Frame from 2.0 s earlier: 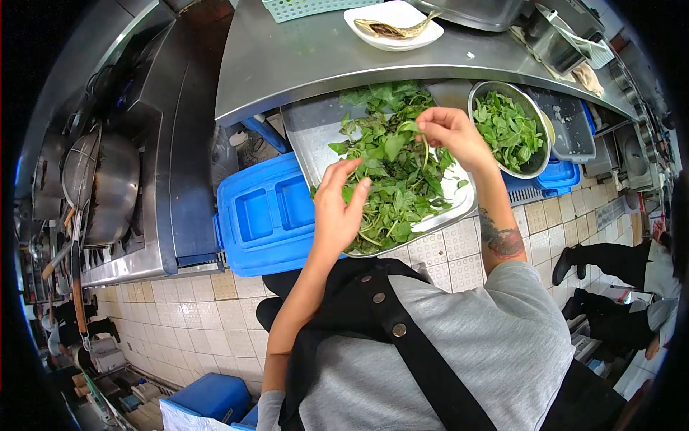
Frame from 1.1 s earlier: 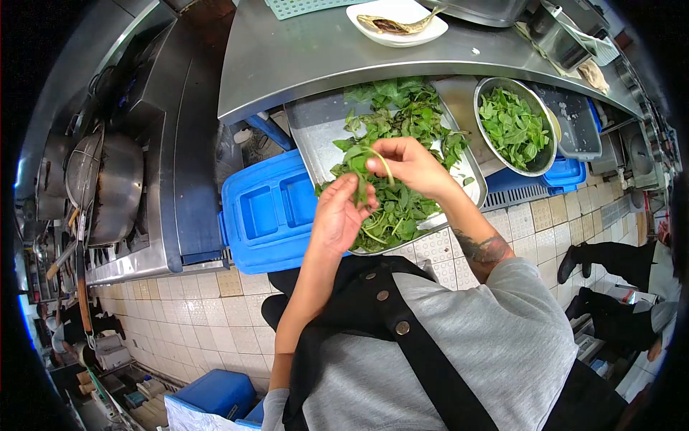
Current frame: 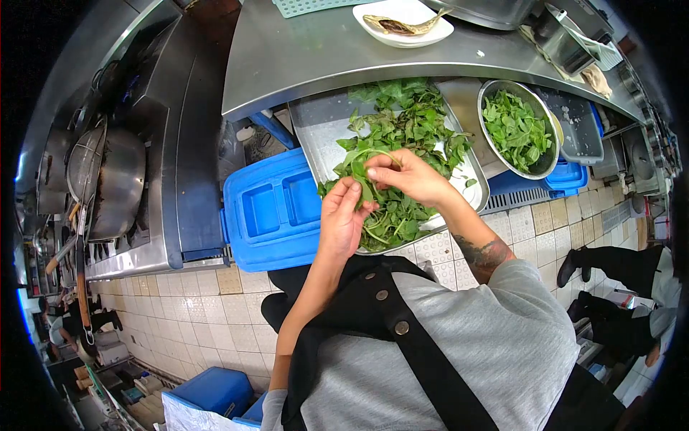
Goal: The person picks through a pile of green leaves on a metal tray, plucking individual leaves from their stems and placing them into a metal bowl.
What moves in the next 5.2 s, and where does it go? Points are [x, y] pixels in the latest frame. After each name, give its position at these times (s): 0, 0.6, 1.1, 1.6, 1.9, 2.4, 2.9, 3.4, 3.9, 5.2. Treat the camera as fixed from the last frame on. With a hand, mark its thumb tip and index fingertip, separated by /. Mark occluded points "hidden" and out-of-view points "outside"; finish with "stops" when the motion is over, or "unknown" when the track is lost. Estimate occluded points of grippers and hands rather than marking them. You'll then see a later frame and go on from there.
leafy green sprig with long stem: [362, 172] [364, 180] [351, 186] [343, 187] [345, 189] [345, 189] [344, 189] [332, 182] [328, 195] [381, 212]
small green leaf: hidden hidden hidden hidden hidden [365, 185] [360, 184] [446, 102] hidden hidden
left hand: [357, 185]/[363, 183] [362, 188]/[356, 181] [345, 184]/[344, 177] [338, 182]/[338, 177] [342, 183]/[340, 178] [349, 187]/[346, 183] [349, 189]/[345, 188] [334, 189]/[337, 183] [335, 190]/[331, 188] [382, 209]/[379, 201]
right hand: [367, 173]/[362, 177] [373, 187]/[367, 182] [372, 187]/[372, 194] [378, 172]/[372, 165] [369, 189]/[364, 178] [369, 186]/[369, 182] [370, 185]/[370, 178] [433, 103]/[428, 98] [397, 178]/[390, 166] [460, 115]/[454, 115]

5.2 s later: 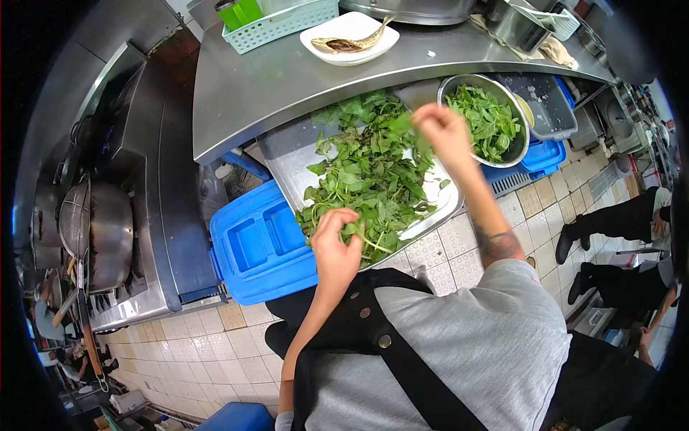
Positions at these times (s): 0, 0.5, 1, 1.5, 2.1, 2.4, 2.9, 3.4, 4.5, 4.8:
leafy green sprig: hidden [339, 178] [323, 172] [335, 163] [328, 170] [325, 170] [343, 167] [338, 174] hidden hidden
left hand: [356, 228]/[351, 221] [316, 231]/[314, 203] [337, 242]/[334, 228] [338, 239]/[335, 225] stops
right hand: [417, 121]/[411, 122] [438, 110]/[435, 102] [349, 168]/[335, 160] [361, 150]/[350, 143] [342, 181]/[337, 173] [339, 175]/[337, 169] [356, 155]/[353, 145] [410, 157]/[412, 141] [383, 126]/[388, 118] [389, 114]/[396, 118]

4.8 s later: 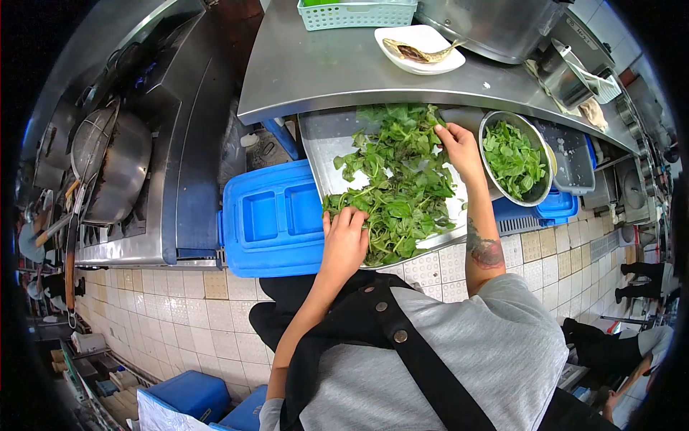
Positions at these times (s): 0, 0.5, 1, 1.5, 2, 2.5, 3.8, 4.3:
small leafy green sprig: hidden hidden hidden hidden [373, 156] [383, 149] [387, 141] [394, 153]
right hand: [437, 129]/[440, 134] [433, 139]/[433, 132] [420, 166]/[421, 156] [405, 155]/[405, 154] [378, 155]/[383, 152] [387, 145]/[390, 145] [394, 149]/[394, 150] [397, 155]/[399, 147]

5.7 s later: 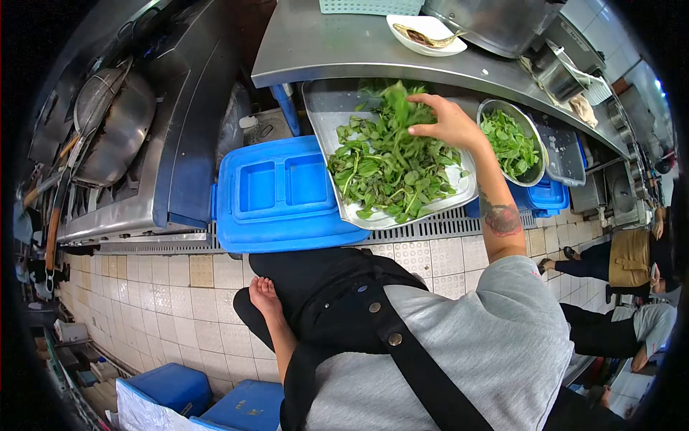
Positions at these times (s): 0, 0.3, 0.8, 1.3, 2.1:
handful of green leaves: [403, 108] [415, 121] [402, 122] [404, 127] [404, 127]
right hand: [415, 127]/[414, 97] [448, 98]/[446, 83] [412, 135]/[407, 121] [417, 143]/[415, 122] [428, 144]/[441, 129]

